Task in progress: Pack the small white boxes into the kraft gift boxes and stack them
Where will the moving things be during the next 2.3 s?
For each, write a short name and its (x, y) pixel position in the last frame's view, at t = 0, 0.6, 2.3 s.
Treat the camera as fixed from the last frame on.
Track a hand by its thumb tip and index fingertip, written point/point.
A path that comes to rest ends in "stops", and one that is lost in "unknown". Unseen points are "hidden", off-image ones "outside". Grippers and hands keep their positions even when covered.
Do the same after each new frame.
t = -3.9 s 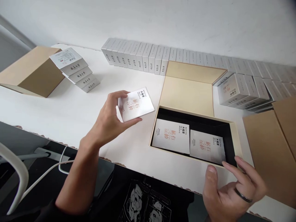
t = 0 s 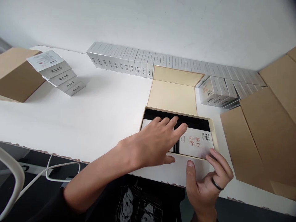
kraft gift box: (178, 121) (178, 121) (177, 144)
left hand: (171, 160)/(183, 128) (136, 152)/(136, 144) (150, 211)/(124, 144)
right hand: (186, 160)/(206, 156) (187, 97)/(192, 87) (189, 177)/(197, 155)

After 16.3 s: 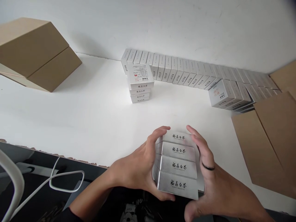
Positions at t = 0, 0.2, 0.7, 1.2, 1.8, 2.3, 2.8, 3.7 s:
stack of four white boxes: (178, 165) (178, 163) (174, 161) (184, 136) (174, 86) (163, 80) (168, 86) (90, 86)
left hand: (170, 206)/(166, 129) (170, 202)/(165, 130) (174, 206)/(164, 130) (149, 208)/(124, 149) (141, 179)/(128, 150) (142, 178)/(132, 152) (142, 179)/(131, 153) (101, 188)/(76, 207)
right hand: (179, 221)/(193, 135) (178, 194)/(179, 137) (189, 171)/(163, 138) (182, 150)/(193, 125) (174, 96)/(174, 86) (161, 93)/(154, 81) (170, 97)/(166, 86) (105, 102)/(78, 96)

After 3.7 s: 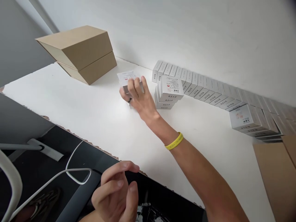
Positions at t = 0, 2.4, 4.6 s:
kraft gift box: hidden (225, 165) (241, 164)
left hand: (130, 179)/(122, 187) (179, 161)/(177, 149) (206, 146)/(200, 135)
right hand: (134, 101)/(119, 93) (236, 201)/(268, 197) (241, 206)/(257, 204)

